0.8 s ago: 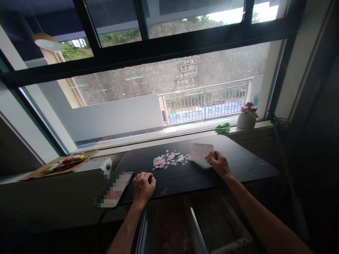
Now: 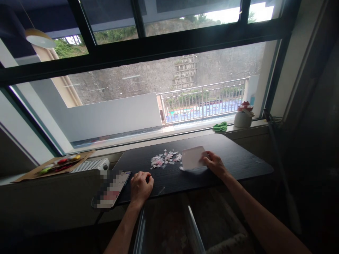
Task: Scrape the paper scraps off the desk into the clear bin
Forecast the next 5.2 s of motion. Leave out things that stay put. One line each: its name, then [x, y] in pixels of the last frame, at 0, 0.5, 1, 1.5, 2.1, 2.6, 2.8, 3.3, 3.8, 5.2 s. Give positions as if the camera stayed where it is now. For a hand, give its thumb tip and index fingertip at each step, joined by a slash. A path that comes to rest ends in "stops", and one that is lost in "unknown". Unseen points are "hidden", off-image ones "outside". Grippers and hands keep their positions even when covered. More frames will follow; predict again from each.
translucent white plastic scraper: [194, 158] [193, 158] [192, 158] [187, 161] [188, 166] [189, 168] [188, 170] [188, 174] [196, 160] [187, 171]
right hand: [204, 157]/[202, 155] [202, 157]/[201, 155] [201, 157]/[200, 155] [196, 160]/[196, 158] [196, 166]/[196, 163] [197, 168]/[197, 165] [197, 168]/[196, 165] [196, 170]/[195, 167] [203, 162]/[204, 159] [195, 169]/[194, 165]

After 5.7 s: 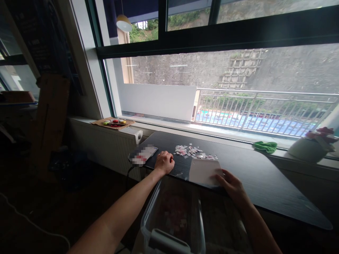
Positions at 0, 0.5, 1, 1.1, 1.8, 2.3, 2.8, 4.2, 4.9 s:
translucent white plastic scraper: [205, 172] [225, 162] [219, 165] [220, 166] [228, 174] [227, 177] [224, 163] [204, 168] [222, 158]
right hand: [216, 173]/[214, 169] [233, 166]/[234, 165] [230, 169]/[229, 166] [231, 170]/[229, 167] [241, 176]/[237, 173] [241, 178]/[237, 174] [231, 170]/[233, 167] [216, 173]/[215, 168] [230, 163]/[230, 159]

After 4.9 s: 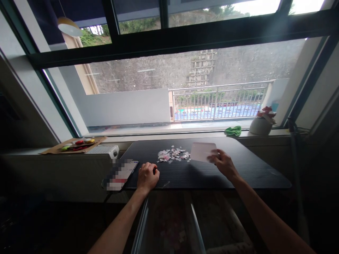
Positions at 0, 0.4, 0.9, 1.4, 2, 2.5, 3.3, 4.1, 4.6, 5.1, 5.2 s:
translucent white plastic scraper: [203, 152] [205, 152] [204, 161] [193, 163] [185, 166] [184, 171] [177, 167] [178, 170] [181, 169] [199, 153] [198, 152]
right hand: [211, 155]/[210, 152] [212, 156]/[211, 153] [208, 168]/[209, 167] [195, 174]/[194, 168] [195, 165]/[193, 160] [194, 169]/[191, 164] [186, 167]/[185, 163] [187, 168]/[185, 164] [191, 167]/[187, 163] [207, 155]/[207, 150] [205, 154]/[205, 150]

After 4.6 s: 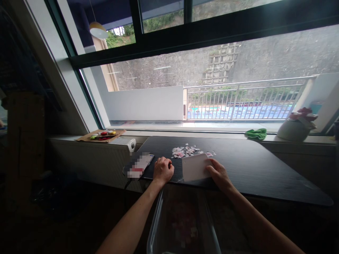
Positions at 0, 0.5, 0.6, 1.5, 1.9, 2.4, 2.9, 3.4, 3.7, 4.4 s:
translucent white plastic scraper: [195, 167] [215, 153] [214, 152] [217, 155] [217, 155] [213, 163] [207, 172] [204, 174] [218, 152] [205, 153]
right hand: [207, 167]/[203, 162] [224, 156]/[225, 152] [222, 155]/[221, 151] [228, 158]/[225, 153] [226, 159]/[224, 154] [221, 169]/[222, 166] [217, 176]/[218, 174] [215, 179]/[215, 175] [224, 159]/[225, 156] [214, 158]/[213, 154]

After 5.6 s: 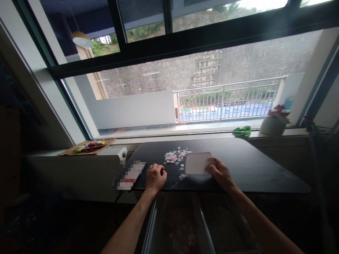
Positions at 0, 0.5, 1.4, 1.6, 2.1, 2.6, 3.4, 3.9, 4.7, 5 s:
translucent white plastic scraper: [199, 163] [201, 163] [195, 158] [213, 161] [218, 168] [218, 171] [216, 164] [198, 163] stops
right hand: [210, 165]/[207, 161] [211, 165]/[208, 161] [205, 159]/[203, 154] [224, 163]/[220, 158] [230, 166]/[223, 162] [230, 166]/[224, 163] [225, 163]/[222, 160] [206, 164]/[204, 160] stops

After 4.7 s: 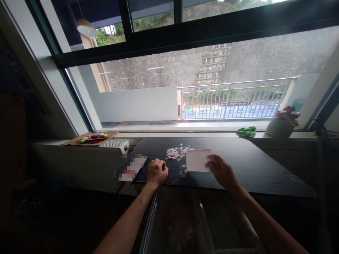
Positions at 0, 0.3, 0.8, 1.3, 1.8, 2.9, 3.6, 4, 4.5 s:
translucent white plastic scraper: [199, 160] [199, 159] [194, 158] [197, 165] [197, 169] [202, 162] [200, 162] [197, 165] [195, 167]

